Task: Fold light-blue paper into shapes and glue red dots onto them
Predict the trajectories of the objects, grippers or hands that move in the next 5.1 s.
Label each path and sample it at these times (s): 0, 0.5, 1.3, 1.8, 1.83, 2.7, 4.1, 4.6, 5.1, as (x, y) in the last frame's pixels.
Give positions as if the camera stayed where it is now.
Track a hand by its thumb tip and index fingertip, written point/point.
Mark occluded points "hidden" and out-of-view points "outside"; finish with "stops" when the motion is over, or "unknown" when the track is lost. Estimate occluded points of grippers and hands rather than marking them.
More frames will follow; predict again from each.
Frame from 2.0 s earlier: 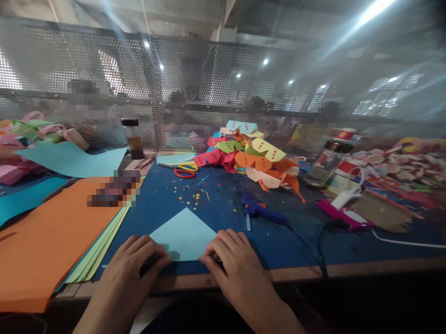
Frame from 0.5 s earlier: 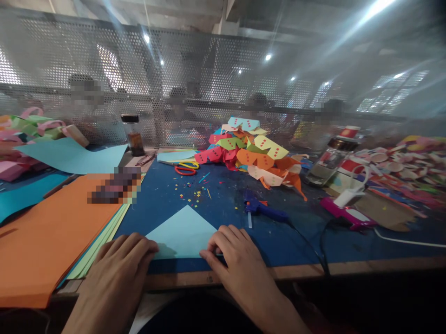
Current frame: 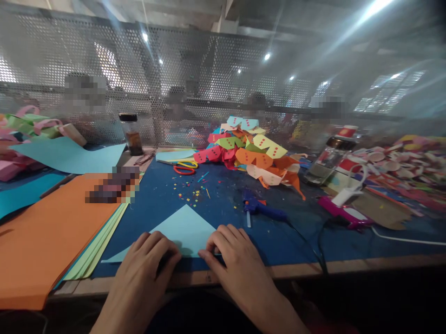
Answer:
right hand: (204, 250)/(209, 254) (196, 251)/(200, 255) (196, 250)/(198, 253) (202, 248)/(202, 253) (203, 248)/(203, 253) (222, 247)/(223, 253) (257, 258)/(240, 257) (202, 250)/(201, 255) (201, 250)/(203, 256)

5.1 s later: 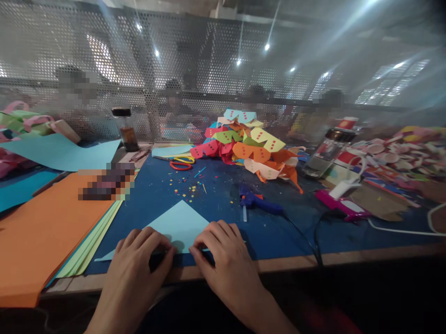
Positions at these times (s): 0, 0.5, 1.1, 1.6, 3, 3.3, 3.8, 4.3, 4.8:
light-blue paper triangle: (182, 231) (181, 232) (181, 232) (180, 232) (180, 232) (178, 235) (179, 229) (182, 155) (185, 193)
left hand: (169, 245)/(167, 251) (161, 248)/(156, 251) (155, 250)/(147, 253) (139, 252)/(132, 251) (103, 249)/(121, 240) (112, 253)/(123, 240) (151, 247)/(149, 254) (150, 180)/(154, 182) (168, 201)/(166, 206)
right hand: (196, 245)/(197, 251) (196, 244)/(198, 250) (197, 244)/(199, 249) (197, 245)/(198, 251) (197, 243)/(198, 251) (202, 244)/(201, 250) (201, 241)/(206, 242) (209, 166)/(209, 173) (204, 203)/(205, 203)

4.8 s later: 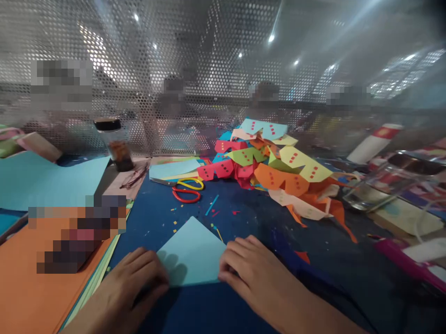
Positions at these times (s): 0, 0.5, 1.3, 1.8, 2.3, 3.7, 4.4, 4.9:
left hand: (167, 281)/(165, 291) (166, 282)/(164, 289) (163, 276)/(160, 284) (161, 285)/(170, 286) (157, 292)/(170, 291) (159, 286)/(162, 290) (153, 281)/(155, 293) (156, 275)/(147, 277)
right hand: (221, 271)/(225, 278) (220, 274)/(224, 278) (214, 275)/(220, 279) (210, 277)/(212, 281) (223, 286)/(217, 292) (211, 282)/(214, 284) (214, 280)/(218, 286) (216, 275)/(218, 280)

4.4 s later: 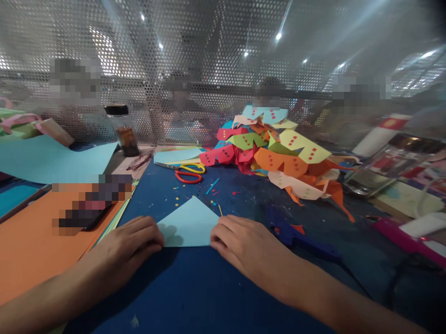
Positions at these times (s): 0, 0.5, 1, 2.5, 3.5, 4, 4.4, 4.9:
left hand: (158, 240)/(159, 251) (161, 237)/(152, 240) (159, 236)/(151, 240) (165, 244)/(172, 247) (163, 250)/(179, 247) (158, 248)/(184, 247) (158, 246)/(186, 247) (157, 246)/(190, 246)
right hand: (213, 242)/(216, 248) (215, 239)/(217, 244) (217, 237)/(219, 242) (220, 236)/(223, 242) (221, 236)/(225, 242) (222, 237)/(226, 243) (223, 236)/(227, 243) (225, 239)/(230, 245)

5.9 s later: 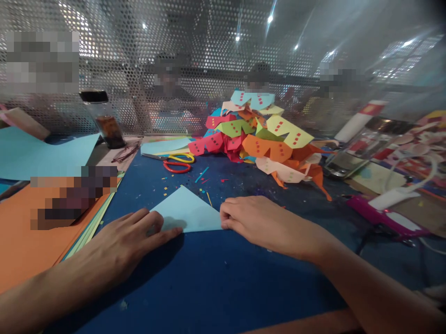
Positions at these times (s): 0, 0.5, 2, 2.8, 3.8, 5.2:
left hand: (146, 234)/(183, 230) (147, 235)/(184, 231) (145, 236)/(182, 232) (144, 234)/(182, 232) (150, 235)/(178, 235) (157, 226)/(161, 224)
right hand: (224, 220)/(230, 227) (218, 222)/(221, 228) (199, 225)/(200, 232) (221, 223)/(221, 233) (201, 232)/(200, 240) (206, 228)/(203, 236)

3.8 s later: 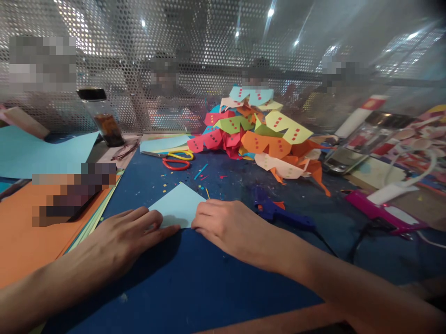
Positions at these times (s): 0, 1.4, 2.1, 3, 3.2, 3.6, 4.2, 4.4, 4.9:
left hand: (149, 231)/(178, 230) (156, 222)/(161, 220) (138, 223)/(148, 219) (115, 224)/(132, 217) (133, 222)/(148, 216) (153, 228)/(172, 234) stops
right hand: (199, 227)/(199, 235) (205, 224)/(202, 232) (206, 225)/(202, 232) (206, 225)/(201, 231) (205, 225)/(201, 231) (207, 225)/(203, 235) (231, 217)/(223, 228) (237, 214)/(231, 226) (207, 226)/(207, 227)

